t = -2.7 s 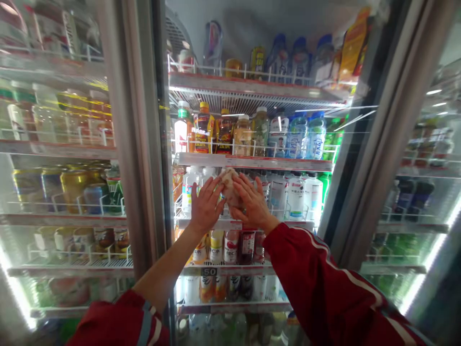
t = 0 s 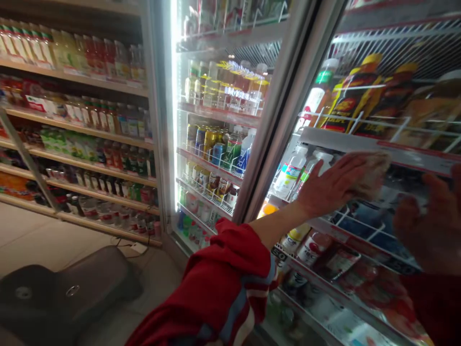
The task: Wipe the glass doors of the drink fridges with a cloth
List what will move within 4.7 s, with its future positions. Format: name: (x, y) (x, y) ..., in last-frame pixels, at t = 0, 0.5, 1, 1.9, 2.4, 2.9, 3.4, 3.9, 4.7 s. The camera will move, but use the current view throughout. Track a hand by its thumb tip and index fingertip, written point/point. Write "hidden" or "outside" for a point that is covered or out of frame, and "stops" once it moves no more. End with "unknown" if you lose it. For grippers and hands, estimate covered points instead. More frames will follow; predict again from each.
crumpled beige cloth: (370, 175) (342, 166) (394, 178) outside (429, 173) (333, 131) (311, 133) (317, 158) (336, 211)
left hand: (354, 189)/(360, 165) (309, 205)/(316, 176) (305, 207)/(306, 183) (303, 212)/(305, 186) (301, 207)/(307, 184) (288, 185)/(294, 164) (282, 179)/(285, 153) (277, 191)/(282, 166) (306, 223)/(315, 203)
right hand: (411, 193)/(415, 177) (320, 181)/(325, 164) (373, 190)/(387, 172) (430, 226)/(453, 205) (404, 193)/(415, 168) (324, 151)/(323, 131) (308, 153)/(300, 135) (316, 179)/(307, 161) (338, 231)/(328, 214)

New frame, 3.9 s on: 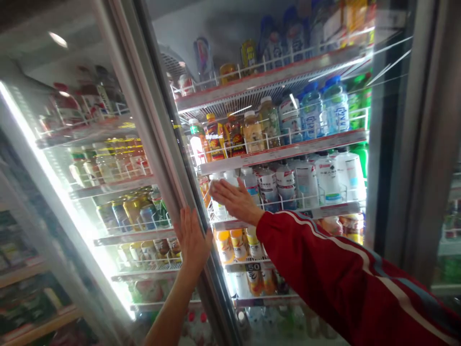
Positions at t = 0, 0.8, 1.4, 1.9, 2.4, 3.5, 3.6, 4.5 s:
crumpled beige cloth: (216, 187) (252, 213) (277, 213) (296, 217) (325, 216) (348, 228) (339, 224) (248, 251)
left hand: (208, 227)/(196, 208) (243, 235)/(237, 217) (266, 237)/(262, 220) (286, 239)/(285, 219) (314, 241)/(316, 221) (326, 267)/(328, 245) (311, 271)/(310, 249) (245, 291)/(237, 264)
right hand: (226, 201)/(211, 194) (262, 226)/(248, 219) (285, 224)/(274, 217) (303, 230)/(292, 220) (329, 228)/(322, 215) (350, 240)/(344, 228) (340, 237)/(331, 226) (260, 263)/(244, 258)

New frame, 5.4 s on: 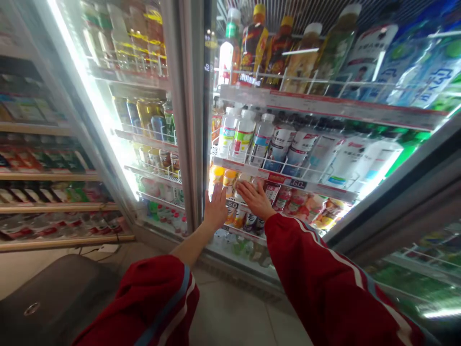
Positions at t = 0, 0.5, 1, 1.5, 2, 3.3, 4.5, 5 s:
crumpled beige cloth: (242, 183) (260, 192) (281, 196) (307, 169) (286, 140) (282, 16) (200, 65) (203, 93)
left hand: (224, 206)/(225, 187) (247, 211)/(245, 195) (262, 215)/(265, 198) (278, 189)/(283, 170) (259, 160)/(266, 137) (276, 57)/(289, 20) (189, 108)/(193, 95) (176, 134)/(180, 124)
right hand: (247, 197)/(236, 189) (266, 204)/(256, 195) (289, 208)/(277, 199) (310, 184)/(302, 172) (287, 154)/(279, 141) (274, 59)/outside (198, 82)/(197, 57) unknown

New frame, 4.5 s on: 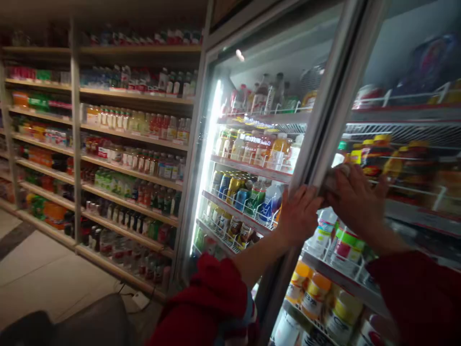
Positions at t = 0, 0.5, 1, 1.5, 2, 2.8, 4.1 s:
crumpled beige cloth: (337, 179) (346, 207) (359, 246) (386, 266) (270, 195) (247, 176) (232, 159)
left hand: (317, 213)/(322, 200) (297, 235)/(298, 221) (375, 251)/(354, 236) (391, 267)/(378, 252) (251, 210)/(252, 199) (238, 190)/(239, 177) (230, 167)/(235, 162)

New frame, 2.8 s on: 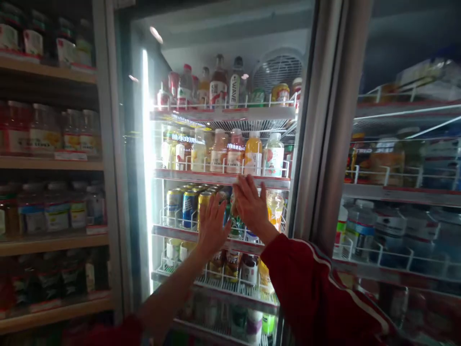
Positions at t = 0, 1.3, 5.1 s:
crumpled beige cloth: (238, 195) (205, 174) (247, 185)
left hand: (226, 217)/(224, 199) (205, 187)/(210, 177) unknown
right hand: (243, 195)/(237, 180) (234, 182)/(238, 164) (244, 197)/(245, 182)

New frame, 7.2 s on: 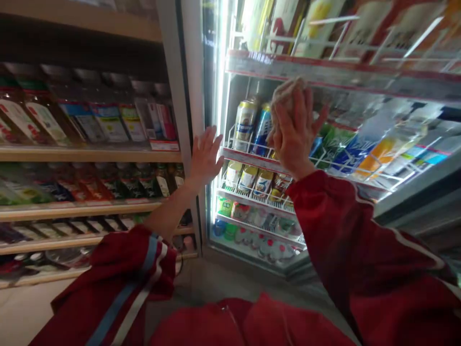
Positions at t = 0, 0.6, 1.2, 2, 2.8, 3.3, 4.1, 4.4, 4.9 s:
crumpled beige cloth: (287, 104) (218, 141) (237, 174) (266, 166) (216, 170) (208, 139) (230, 100) (245, 105) (278, 119)
left hand: (223, 157)/(223, 136) (194, 182)/(195, 165) (212, 201)/(215, 185) (245, 202)/(248, 184) (215, 186)/(211, 167) (206, 180)/(201, 159) (217, 165)/(215, 141) (228, 163)/(229, 139) (253, 163)/(255, 139)
right hand: (272, 132)/(268, 112) (224, 161)/(210, 152) (244, 186)/(230, 179) (269, 184)/(260, 173) (224, 182)/(213, 175) (216, 154)/(201, 142) (233, 127)/(218, 108) (247, 131)/(235, 115) (276, 140)/(269, 123)

